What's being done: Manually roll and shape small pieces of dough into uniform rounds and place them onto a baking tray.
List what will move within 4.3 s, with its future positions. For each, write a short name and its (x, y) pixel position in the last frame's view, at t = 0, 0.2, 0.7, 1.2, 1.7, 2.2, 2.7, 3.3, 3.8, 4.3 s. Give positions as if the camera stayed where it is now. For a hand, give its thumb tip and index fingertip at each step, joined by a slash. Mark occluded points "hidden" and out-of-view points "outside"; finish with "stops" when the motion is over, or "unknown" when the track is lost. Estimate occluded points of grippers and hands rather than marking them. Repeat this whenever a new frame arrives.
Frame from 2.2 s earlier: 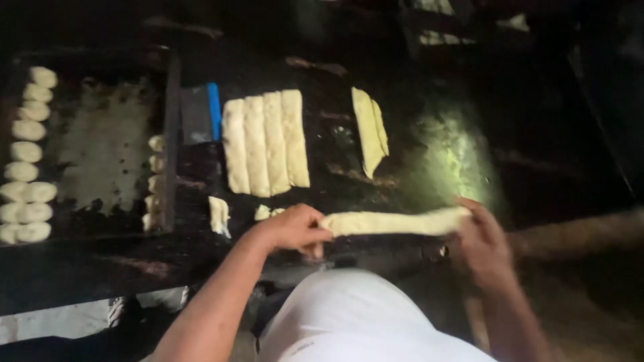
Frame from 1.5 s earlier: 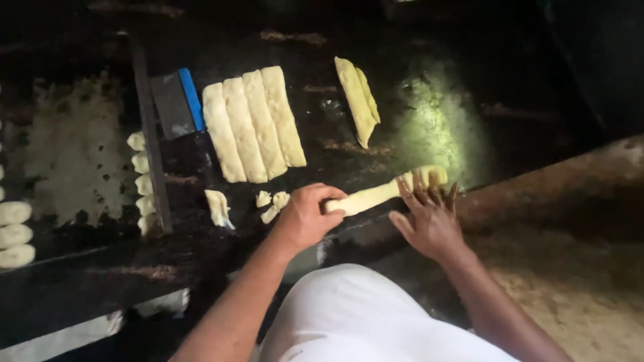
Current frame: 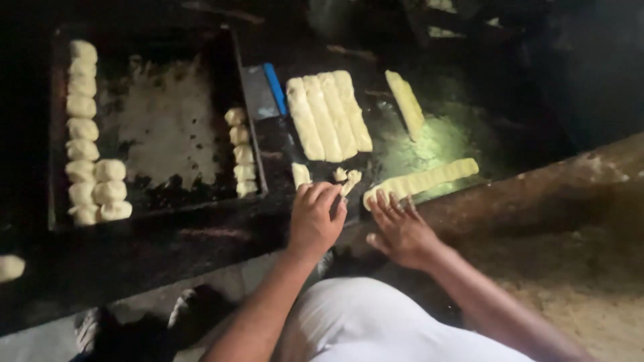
blue-handled dough scraper: (265, 92) (265, 92) (261, 59) (260, 38) (260, 34) (400, 171) (415, 180) (475, 164) (314, 97) (314, 97)
small dough piece: hidden hidden hidden hidden hidden hidden hidden (366, 204) (372, 209) (306, 214)
left hand: (344, 201)/(339, 186) (330, 199)/(325, 188) (326, 199)/(320, 188) (320, 193)/(313, 182) (322, 198)/(316, 194) (333, 195)/(328, 189) (360, 202)/(357, 198) (354, 208)/(345, 197) (375, 209)/(372, 195) (306, 219)/(308, 212)
right hand: (367, 235)/(370, 195) (378, 192)/(372, 183) (277, 73)/(265, 45) (275, 59)/(274, 16) (271, 21)/(266, 18) (403, 168)/(405, 151) (422, 182)/(425, 168) (474, 167)/(484, 154) (375, 174)/(363, 159) (344, 207)/(333, 192)

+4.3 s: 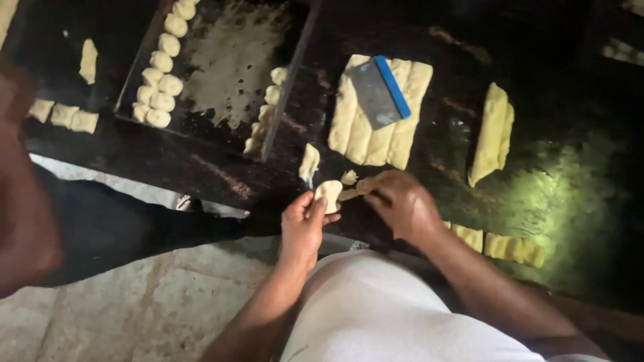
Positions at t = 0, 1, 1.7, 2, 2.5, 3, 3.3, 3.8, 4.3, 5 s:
small dough piece: (328, 195) (360, 194) (349, 194) (365, 192) (364, 190) (346, 195) (346, 199) (282, 53) (293, 40) (274, 56)
left hand: (325, 199)/(331, 195) (358, 178)/(361, 173) (348, 205)/(330, 206) (358, 201)/(345, 197) (364, 192)/(369, 187) (333, 178)/(316, 151) (277, 187)/(270, 168) (254, 206)/(252, 194) outside (268, 197)/(269, 185)
right hand: (362, 206)/(359, 187) (378, 201)/(372, 189) (419, 186)/(424, 184) (376, 188)/(367, 168) (371, 211)/(382, 196) (358, 190)/(357, 170) (352, 202)/(348, 175) (311, 40)/(310, 30) (302, 40)/(290, 39) (376, 111)/(379, 98)

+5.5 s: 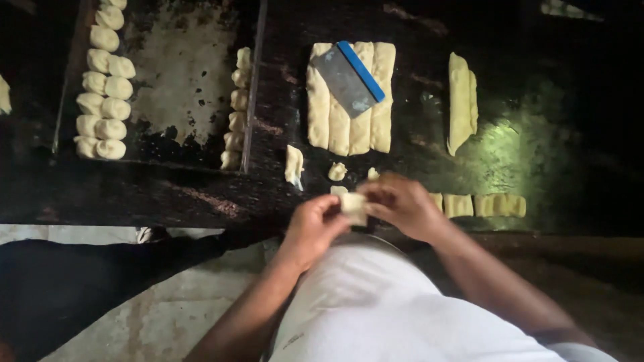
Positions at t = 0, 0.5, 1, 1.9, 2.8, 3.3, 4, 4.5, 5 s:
small dough piece: (353, 206) (304, 186) (322, 180) (332, 188) (328, 206) (239, 37) (257, 47) (224, 60) (224, 60)
small dough piece: (435, 203) (435, 203) (435, 203) (435, 203) (435, 203) (435, 203) (435, 203) (435, 203) (388, 232)
left hand: (352, 218)/(355, 205) (313, 189)/(306, 176) (325, 181)/(332, 178) (339, 190)/(340, 171) (269, 209)/(261, 190) (252, 228)/(250, 217) (234, 237)/(232, 223) (266, 221)/(265, 212) (340, 233)/(336, 210)
right hand: (369, 213)/(367, 204) (339, 221)/(333, 215) (344, 187)/(347, 182) (348, 206)/(349, 186) (344, 202)/(334, 183) (272, 11)/outside (276, 32)/(273, 24) (390, 107)/(388, 93) (398, 230)/(398, 222)

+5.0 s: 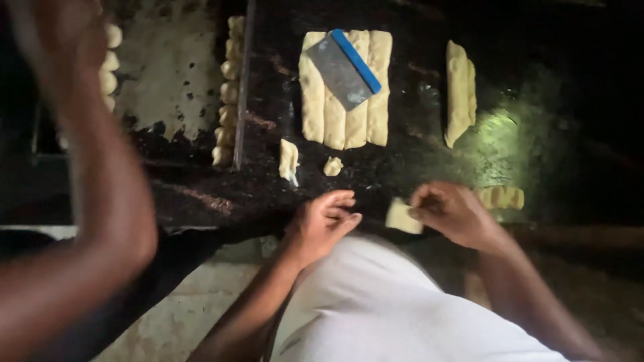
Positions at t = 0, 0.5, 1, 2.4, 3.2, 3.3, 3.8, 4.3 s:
small dough piece: (404, 216) (313, 180) (328, 177) (329, 171) (349, 170) (349, 178) (369, 167) (320, 18)
left hand: (356, 217)/(351, 195) (300, 174)/(305, 171) (324, 170)/(335, 165) (335, 172)/(336, 165) (343, 175)/(341, 173) (341, 177)/(337, 169) (283, 195)/(284, 178) (270, 217)/(272, 203)
right hand: (413, 214)/(413, 206) (349, 186)/(348, 183) (349, 182)/(339, 170) (356, 205)/(349, 198) (349, 162)/(343, 152) (355, 176)/(343, 162) (388, 158)/(388, 147) (337, 34)/outside

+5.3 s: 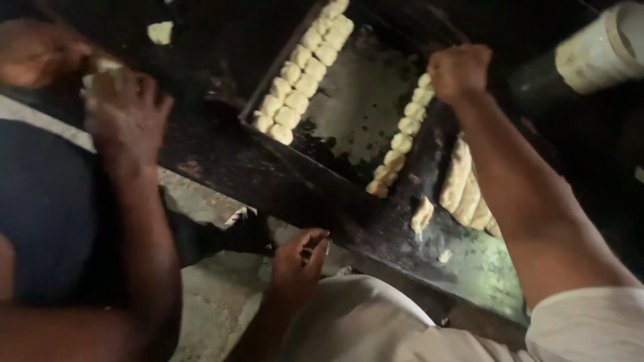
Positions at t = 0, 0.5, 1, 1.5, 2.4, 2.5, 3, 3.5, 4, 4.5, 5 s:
small dough piece: (427, 81) (441, 91) stops
small dough piece: (540, 316) (540, 316) (475, 287) (395, 209) (454, 232) (455, 228) (465, 244) (459, 249) (448, 252) (425, 251) (495, 68)
left hand: (323, 242)/(325, 233) (347, 237)/(350, 229) (422, 278)/(424, 251) (383, 212)/(377, 204) (455, 243)/(447, 236) (448, 239)/(444, 237) (452, 235)/(447, 230) (447, 250)/(457, 243) (441, 252)/(437, 248) (369, 232)/(364, 195) (342, 238)/(344, 225)
right hand: (434, 70)/(433, 73) (519, 243)/(518, 232) (463, 301)/(465, 287) (399, 230)/(400, 215) (450, 218)/(450, 202) (449, 219)/(445, 213) (450, 238)/(453, 234) (460, 247)/(468, 237) (452, 247)/(453, 228) (437, 248)/(439, 226) (496, 80)/(511, 57)

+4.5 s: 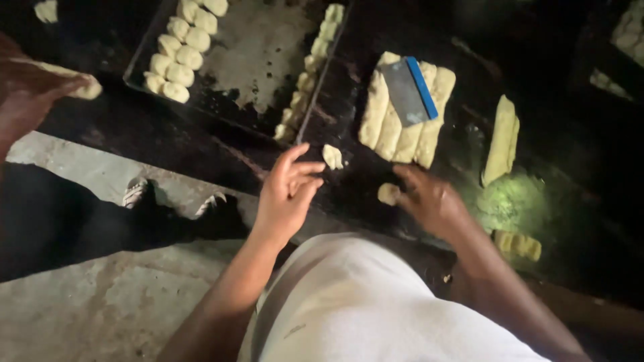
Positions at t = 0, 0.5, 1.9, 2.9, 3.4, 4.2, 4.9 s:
small dough piece: (388, 194) outside outside stops
small dough piece: (506, 241) (506, 241) (506, 241) (366, 187) (397, 181) (318, 150) (336, 146)
left hand: (314, 183)/(303, 146) (289, 195)/(291, 181) (308, 195)/(313, 187) (351, 178)/(364, 178) (382, 190)/(372, 186) (322, 157)/(318, 136) (340, 149)/(335, 134)
right hand: (402, 189)/(401, 166) outside (526, 169)/(525, 153) (360, 215)/(369, 188) (386, 184)/(376, 167) (366, 191)/(366, 175) (369, 186)/(357, 172)

